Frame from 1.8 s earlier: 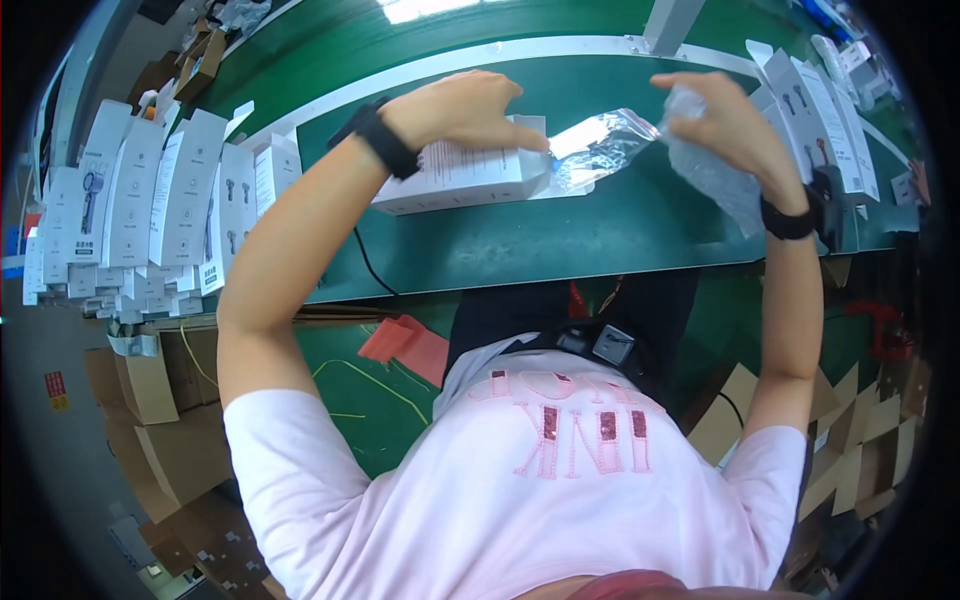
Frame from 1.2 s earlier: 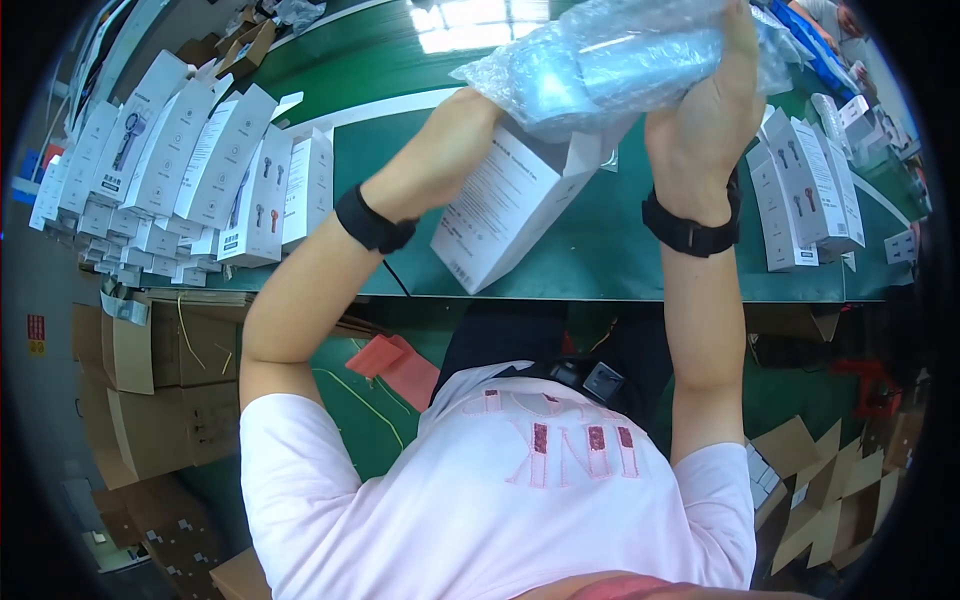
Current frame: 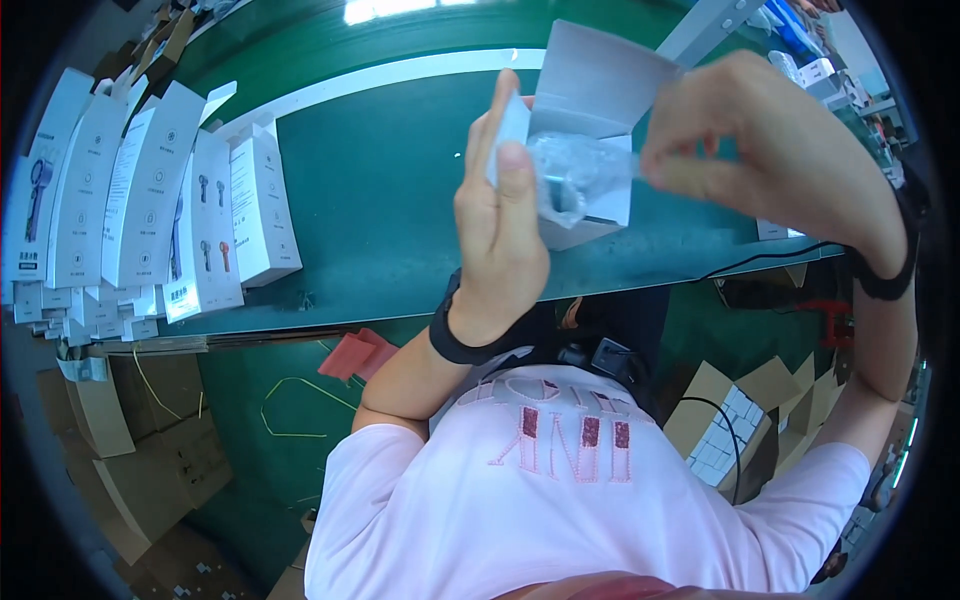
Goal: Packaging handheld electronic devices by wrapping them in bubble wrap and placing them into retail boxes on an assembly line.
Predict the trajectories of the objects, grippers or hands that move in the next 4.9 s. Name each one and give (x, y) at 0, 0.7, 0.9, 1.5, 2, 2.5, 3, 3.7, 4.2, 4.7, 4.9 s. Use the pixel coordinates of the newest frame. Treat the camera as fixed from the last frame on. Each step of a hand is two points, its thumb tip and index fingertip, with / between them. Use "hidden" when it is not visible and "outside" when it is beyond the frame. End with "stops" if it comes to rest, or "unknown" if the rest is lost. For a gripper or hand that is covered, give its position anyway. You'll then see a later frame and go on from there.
white retail box: (578, 177) (576, 189) (590, 180) (467, 172) (524, 168) (545, 191) (546, 168) (522, 178) (779, 231) (850, 200) (859, 200)
bubble-wrapped blue handheld device: (573, 172) (575, 178) (597, 186) (484, 174) (520, 167) hidden hidden hidden hidden hidden hidden
clear accessory bag with leaflet: (622, 163) (622, 163) (622, 163) (622, 163) (722, 136) (545, 181) (551, 176) hidden hidden hidden hidden
left hand: (518, 144)/(514, 84) (569, 196)/(549, 97) (576, 208)/(593, 103) (487, 176)/(431, 96) (465, 145)/(466, 76) (462, 155)/(470, 86) (536, 235)/(483, 134) (510, 237)/(489, 134) (578, 377)/(537, 163) (670, 279)/(675, 242) (671, 227)/(672, 205)
right hand: (682, 186)/(671, 167) (655, 209)/(648, 203) (658, 228)/(659, 224) (607, 97)/(612, 81) (744, 127)/(698, 91) (585, 190)/(554, 138) (602, 28)/(587, 19) (560, 223)/(513, 194) (833, 301)/(888, 246) (851, 178)/(875, 185) unknown

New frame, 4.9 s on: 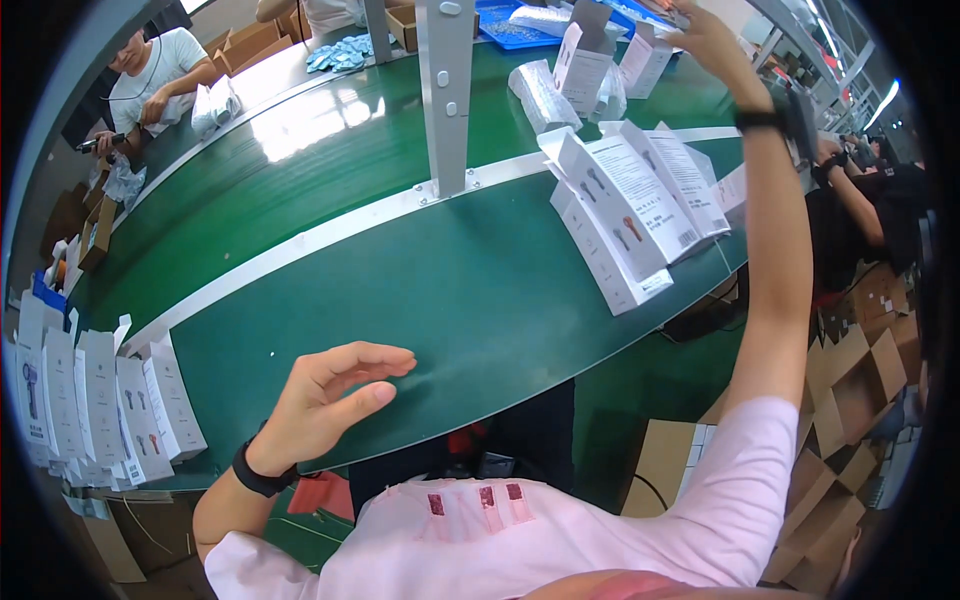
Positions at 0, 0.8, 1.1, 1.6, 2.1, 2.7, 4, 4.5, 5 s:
white retail box: (582, 63) (372, 370) (243, 357) (207, 329) (239, 389) stops
clear accessory bag with leaflet: (607, 96) (607, 96) (558, 112) (321, 295) stops
bubble-wrapped blue handheld device: (543, 97) (543, 97) (543, 97) (537, 115) (508, 191) (346, 448) (152, 413) (186, 141) (182, 149)
bubble-wrapped blue handheld device: hidden hidden hidden hidden hidden (541, 95) (541, 95) (541, 95) (478, 97)
left hand: (396, 395)/(411, 364) (384, 412)/(305, 321) (230, 353)/(267, 306) (230, 358)/(212, 271) (334, 443)/(176, 336) (361, 508)/(377, 411) (269, 454)/(183, 407) (238, 471)/(228, 459) (209, 505)/(212, 480)
right hand: (679, 43)/(687, 7) (428, 376)/(469, 372) (559, 58)/(569, 59) (510, 71)/(524, 62) (590, 44)/(610, 44) (400, 531)/(360, 537) (257, 328)/(262, 296) (286, 91)/(285, 97) (481, 82)/(482, 71)

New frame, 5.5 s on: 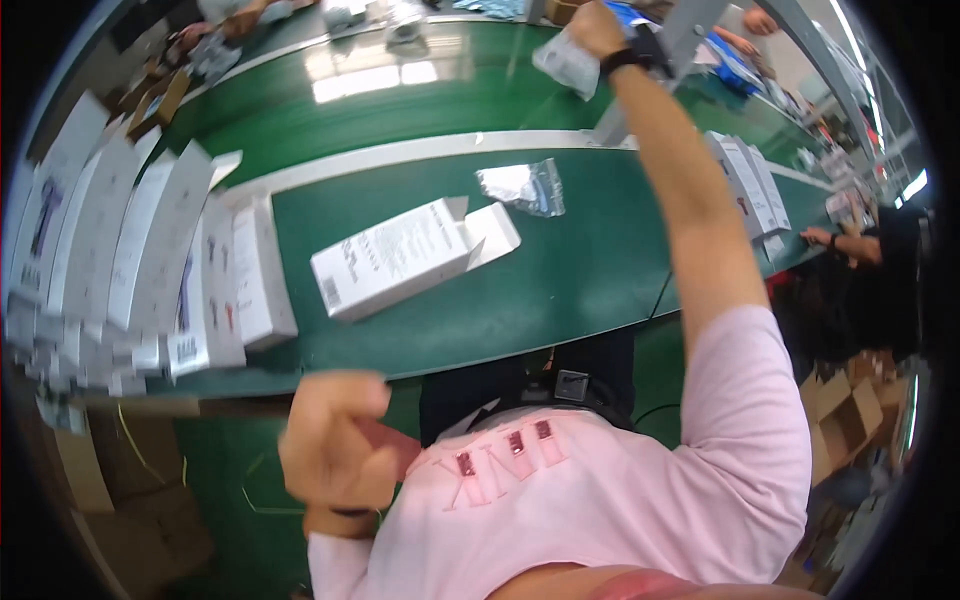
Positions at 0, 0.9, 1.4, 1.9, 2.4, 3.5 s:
bubble-wrapped blue handheld device: (569, 63) (619, 246) (524, 312) (527, 306) (414, 20) hidden
left hand: (401, 457)/(315, 385) (598, 332)/(581, 272) (459, 349)/(531, 317) (462, 329)/(522, 310) (334, 309)/(304, 242) (379, 313)/(340, 257)
right hand: (549, 23)/(558, 23) (752, 281)/(725, 218) (573, 380)/(561, 368) (596, 273)/(595, 227) (461, 7)/(448, 18) (582, 17)/(586, 9)

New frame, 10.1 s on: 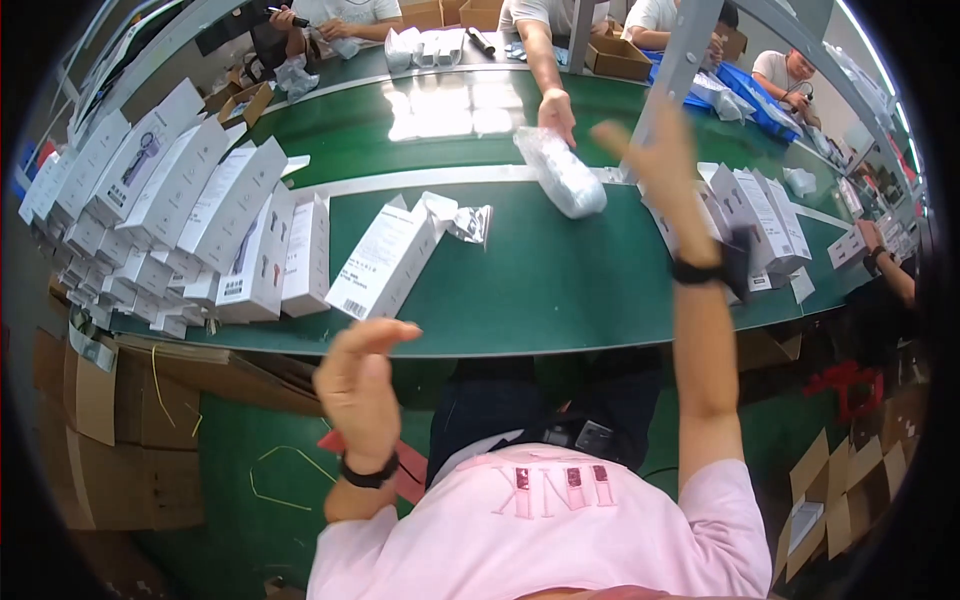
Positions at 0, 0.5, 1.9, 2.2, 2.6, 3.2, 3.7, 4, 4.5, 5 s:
white retail box: (386, 258) (386, 258) (386, 258) (381, 260) (515, 221) (568, 284) (463, 261) (349, 273) (588, 266) (595, 259)
clear accessory bag with leaflet: (470, 225) (470, 225) (470, 225) (470, 225) (470, 225) (470, 225) (472, 248) (473, 259) (593, 212) (613, 226)
bubble-wrapped blue handheld device: (561, 172) (590, 206) (599, 271) (595, 213) (694, 111) (585, 171) (436, 252) (304, 270) hidden hidden
left hand: (377, 353)/(388, 324) (555, 304)/(514, 240) (504, 302)/(463, 231) (384, 206)/(365, 224) (482, 159)/(475, 135) (528, 219)/(549, 208) (392, 266)/(387, 221) (264, 280)/(281, 240) (551, 213)/(564, 189) (558, 207)/(582, 202)
right hand: (607, 126)/(648, 93) (578, 253)/(588, 201) (617, 213)/(604, 192) (633, 158)/(615, 150) (794, 121)/(775, 90) (587, 141)/(572, 121) (565, 116)/(548, 119) (479, 255)/(459, 241) (614, 189)/(614, 174) (636, 221)/(631, 201)

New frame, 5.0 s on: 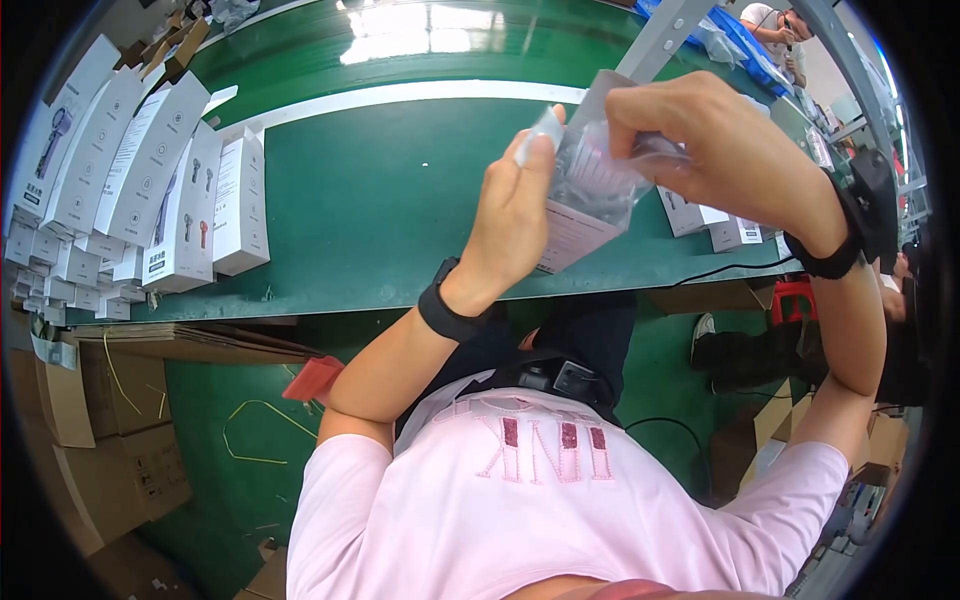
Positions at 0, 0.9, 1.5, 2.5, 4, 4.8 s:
white retail box: (582, 202) (591, 197) (614, 192) (614, 193) (618, 188) (805, 204)
clear accessory bag with leaflet: (607, 165) (589, 184) (630, 184) (626, 192) hidden hidden
left hand: (539, 138)/(565, 131) (595, 223)/(559, 134) (584, 239)/(599, 187) (589, 232)/(594, 154) (586, 225)/(589, 161) (622, 6)/outside
right hand: (642, 164)/(640, 140) (605, 193)/(619, 187) (640, 180)/(673, 101) (650, 180)/(649, 96) (607, 261)/(626, 165) (805, 194)/(825, 194)

